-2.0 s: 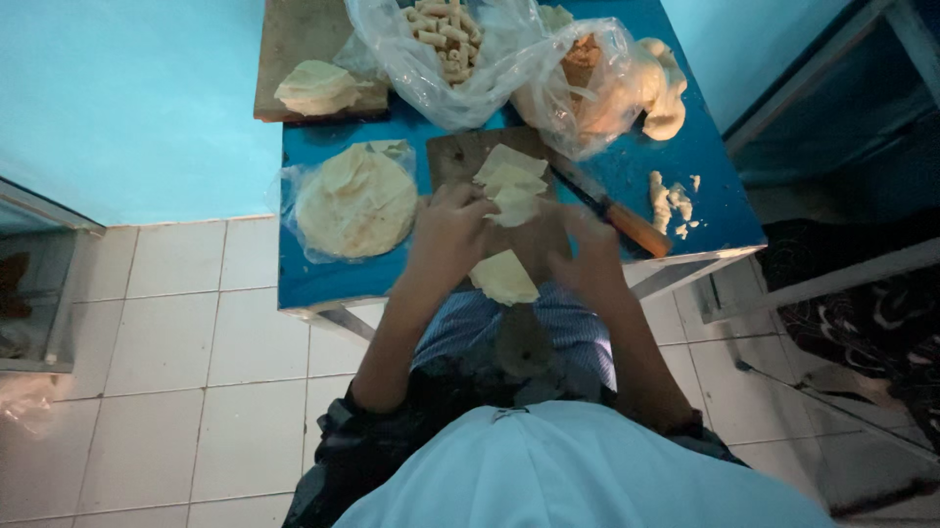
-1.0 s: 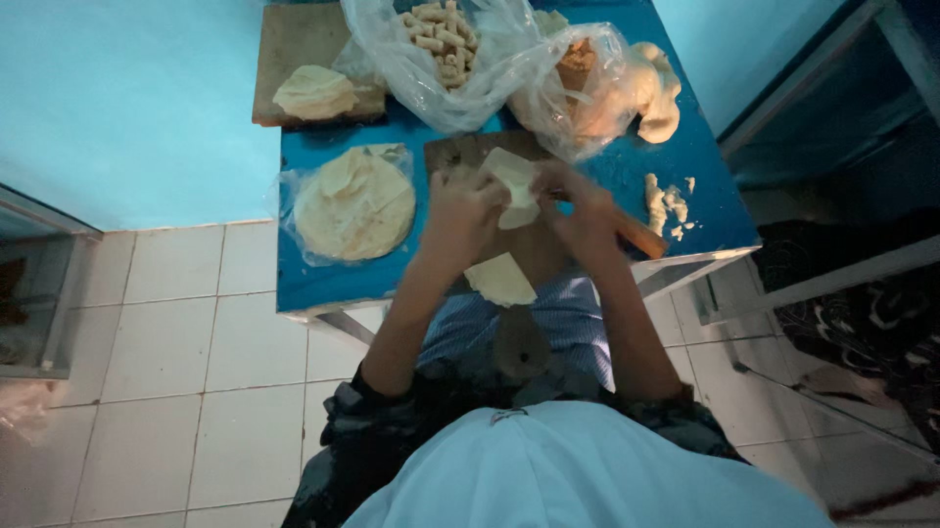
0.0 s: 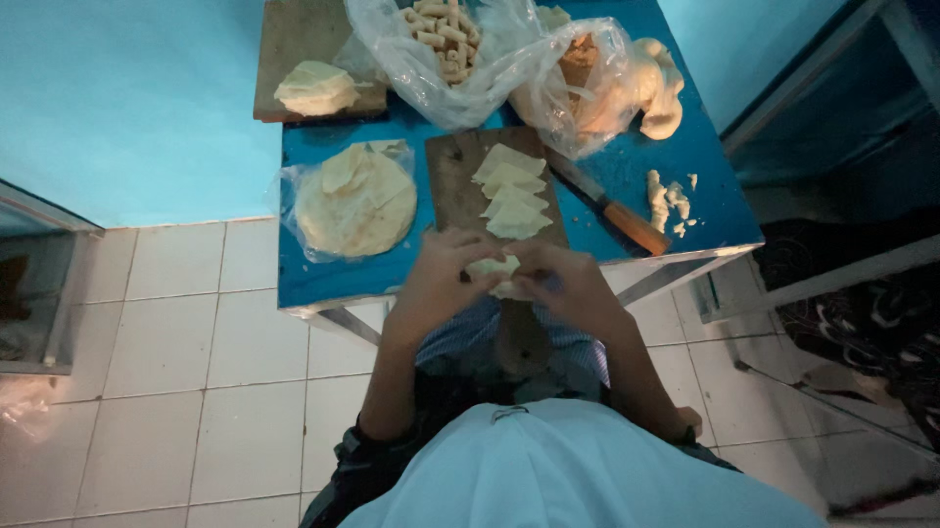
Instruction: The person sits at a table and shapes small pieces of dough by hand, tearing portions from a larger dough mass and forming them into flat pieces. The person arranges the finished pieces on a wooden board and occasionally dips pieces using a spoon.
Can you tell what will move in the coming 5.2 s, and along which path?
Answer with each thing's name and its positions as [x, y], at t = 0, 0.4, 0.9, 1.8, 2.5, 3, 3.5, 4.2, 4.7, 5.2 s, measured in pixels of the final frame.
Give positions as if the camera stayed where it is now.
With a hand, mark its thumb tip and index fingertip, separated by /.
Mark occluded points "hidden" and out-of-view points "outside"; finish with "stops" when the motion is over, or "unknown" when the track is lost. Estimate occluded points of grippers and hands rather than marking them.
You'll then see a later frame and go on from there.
thin pale dough wrapper piece: [495, 268] [506, 266] [509, 261] [514, 246] [518, 225] stops
thin pale dough wrapper piece: hidden hidden hidden [512, 278] [512, 278] [502, 273] [498, 268] [515, 260] [521, 247] [526, 240]
left hand: [493, 279]/[498, 258] [498, 284]/[495, 273] [501, 285]/[503, 278] [501, 260]/[501, 241] [499, 241]/[503, 233] [482, 262]/[480, 241] [492, 260]/[479, 251] [518, 264]/[503, 224] [516, 257]/[512, 245] [518, 262]/[517, 250]
right hand: [517, 282]/[512, 252] [515, 293]/[507, 249] [525, 277]/[516, 241] [536, 235]/[536, 205] [547, 233]/[548, 215] [517, 287]/[523, 249] [512, 294]/[511, 252] [522, 266]/[532, 220] [530, 256]/[544, 213] [536, 252]/[555, 208]

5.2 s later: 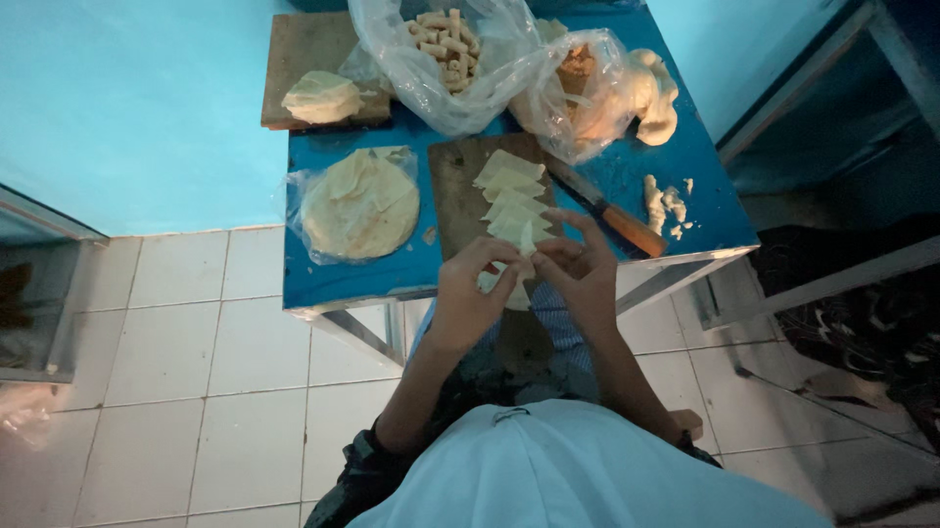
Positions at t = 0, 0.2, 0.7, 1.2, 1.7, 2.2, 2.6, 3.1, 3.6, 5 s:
thin pale dough wrapper piece: [526, 245] [524, 244] [552, 213] [514, 248] [527, 247] stops
thin pale dough wrapper piece: [515, 295] [515, 295] [515, 295] [508, 287] [514, 263] [526, 270] [527, 259] [524, 271] [539, 278] [554, 253]
left hand: [518, 267]/[518, 255] [518, 268]/[511, 251] [496, 255]/[486, 236] [492, 282]/[484, 268] [484, 269]/[473, 255] [510, 265]/[499, 239] [514, 267]/[505, 245] [503, 272]/[501, 248] [529, 304]/[524, 234] [472, 257]/[461, 219]
right hand: [536, 258]/[555, 214] [534, 262]/[549, 215] [560, 226]/[575, 196] [534, 266]/[528, 251] [552, 263]/[552, 235] [540, 269]/[557, 222] [551, 265]/[578, 223] [557, 291]/[590, 253] [543, 293]/[566, 263] [583, 246]/[595, 219]

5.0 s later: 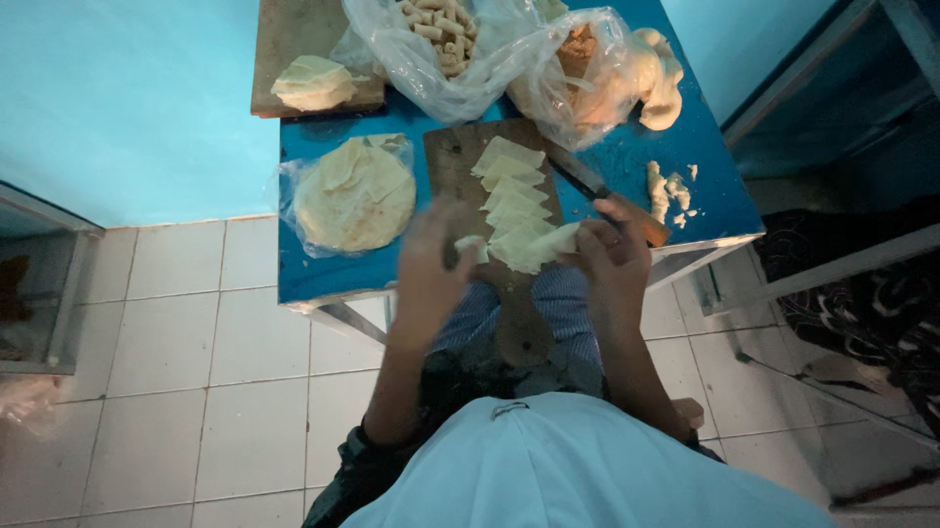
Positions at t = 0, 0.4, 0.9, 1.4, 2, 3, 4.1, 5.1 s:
thin pale dough wrapper piece: [555, 242] [540, 254] [536, 259] [523, 256] stops
thin pale dough wrapper piece: [472, 246] [477, 248] [484, 250] [490, 251] [509, 255] [523, 266] [522, 264] [520, 284]
left hand: [472, 247]/[459, 207] [522, 252]/[524, 241] [521, 241]/[526, 201] [483, 259]/[481, 244] [497, 248]/[493, 239] [508, 264]/[500, 254] [508, 262]/[515, 247] [507, 279]/[502, 253]
right hand: [584, 234]/[597, 206] [565, 250]/[577, 212] [539, 266]/[555, 227] [529, 271]/[548, 229] [514, 276]/[532, 243] [534, 272]/[552, 213] [540, 275]/[555, 221] [591, 252]/[590, 223]

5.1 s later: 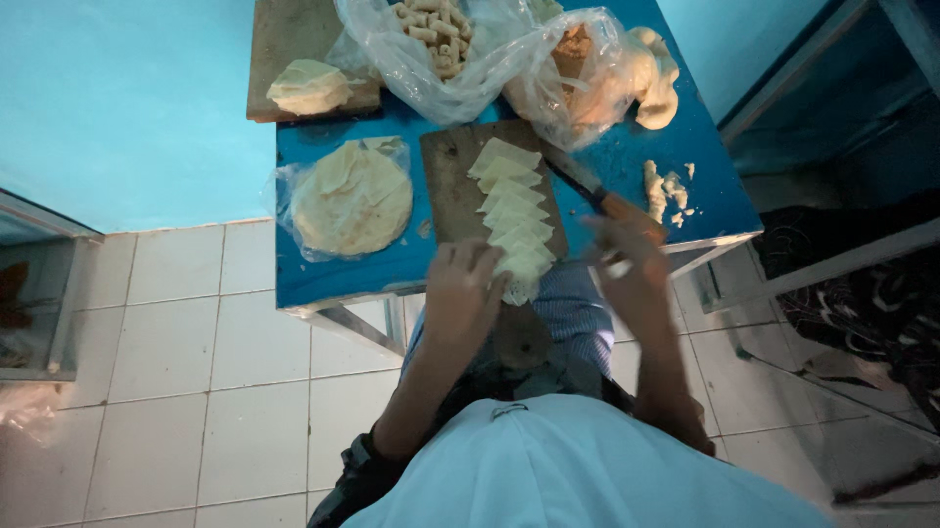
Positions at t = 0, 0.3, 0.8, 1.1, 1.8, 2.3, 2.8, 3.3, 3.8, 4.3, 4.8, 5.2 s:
left hand: [506, 280]/[500, 254] [517, 282]/[515, 268] [517, 282]/[512, 271] [517, 284]/[513, 270] [506, 286]/[505, 272] [513, 296]/[512, 284] [511, 294]/[510, 284] stops
right hand: [590, 251]/[588, 222] [707, 209]/[686, 184] [695, 220]/[671, 200] [706, 215]/[687, 201] [645, 236]/[632, 219] [547, 277]/[524, 262] [549, 282]/[525, 267] [552, 265]/[523, 247] [553, 267]/[526, 243] [554, 249]/[530, 230] [561, 242]/[548, 229] [557, 249]/[528, 232]

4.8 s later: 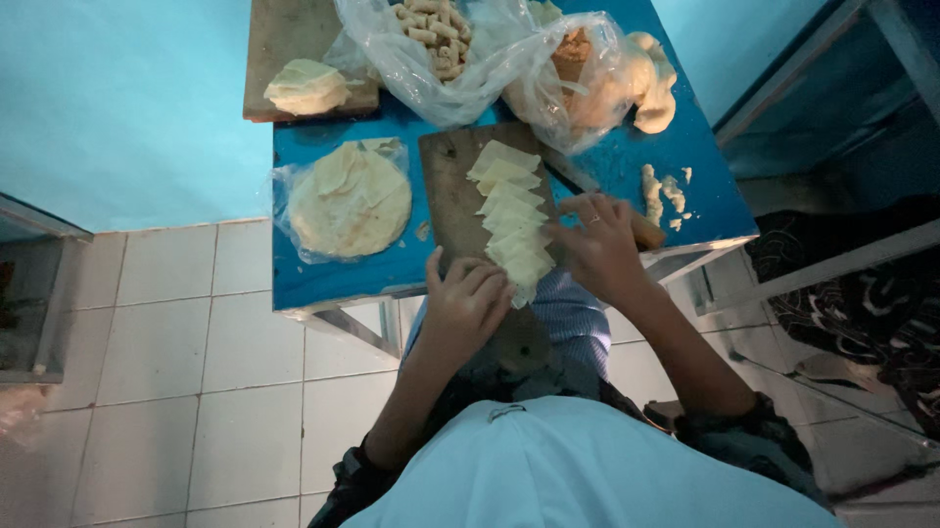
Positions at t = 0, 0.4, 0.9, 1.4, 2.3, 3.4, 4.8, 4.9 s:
left hand: [510, 292]/[504, 281] [508, 294]/[502, 282] [505, 263]/[505, 252] [504, 262]/[504, 253] [500, 264]/[503, 254] [498, 265]/[498, 255] [497, 221]/[495, 212] [496, 221]/[496, 214]
right hand: [557, 245]/[544, 231] [554, 251]/[525, 235] [557, 230]/[532, 212] [544, 218]/[527, 212] [536, 234]/[506, 214] [710, 212]/[679, 186] [541, 218]/[522, 198] [541, 211]/[524, 194]

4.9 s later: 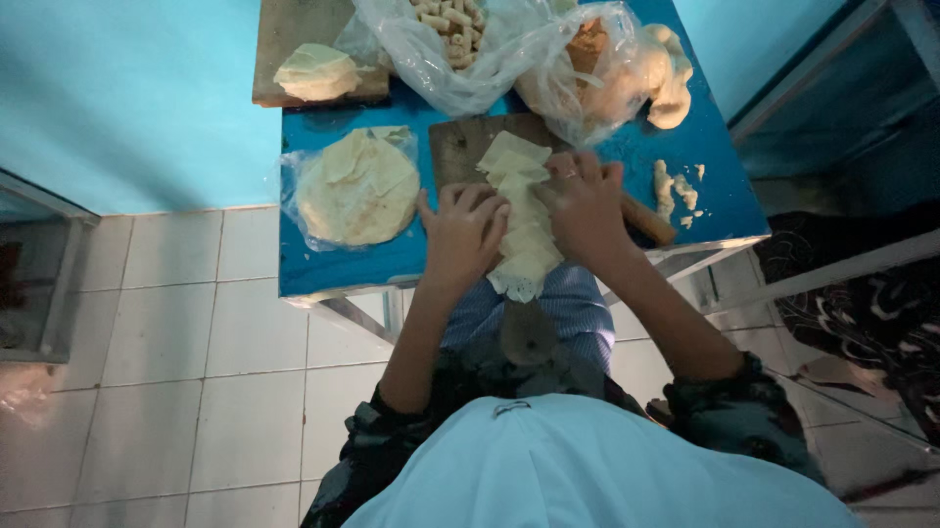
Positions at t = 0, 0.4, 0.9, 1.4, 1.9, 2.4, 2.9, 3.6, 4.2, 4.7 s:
right hand: [548, 206]/[532, 187] [557, 223]/[542, 199] [694, 196]/[671, 182] [690, 200]/[667, 178] [663, 179]/[642, 158] [548, 213]/[524, 195] [539, 201]/[515, 175] [552, 190]/[534, 164] [544, 172]/[526, 151] [531, 159]/[503, 131]

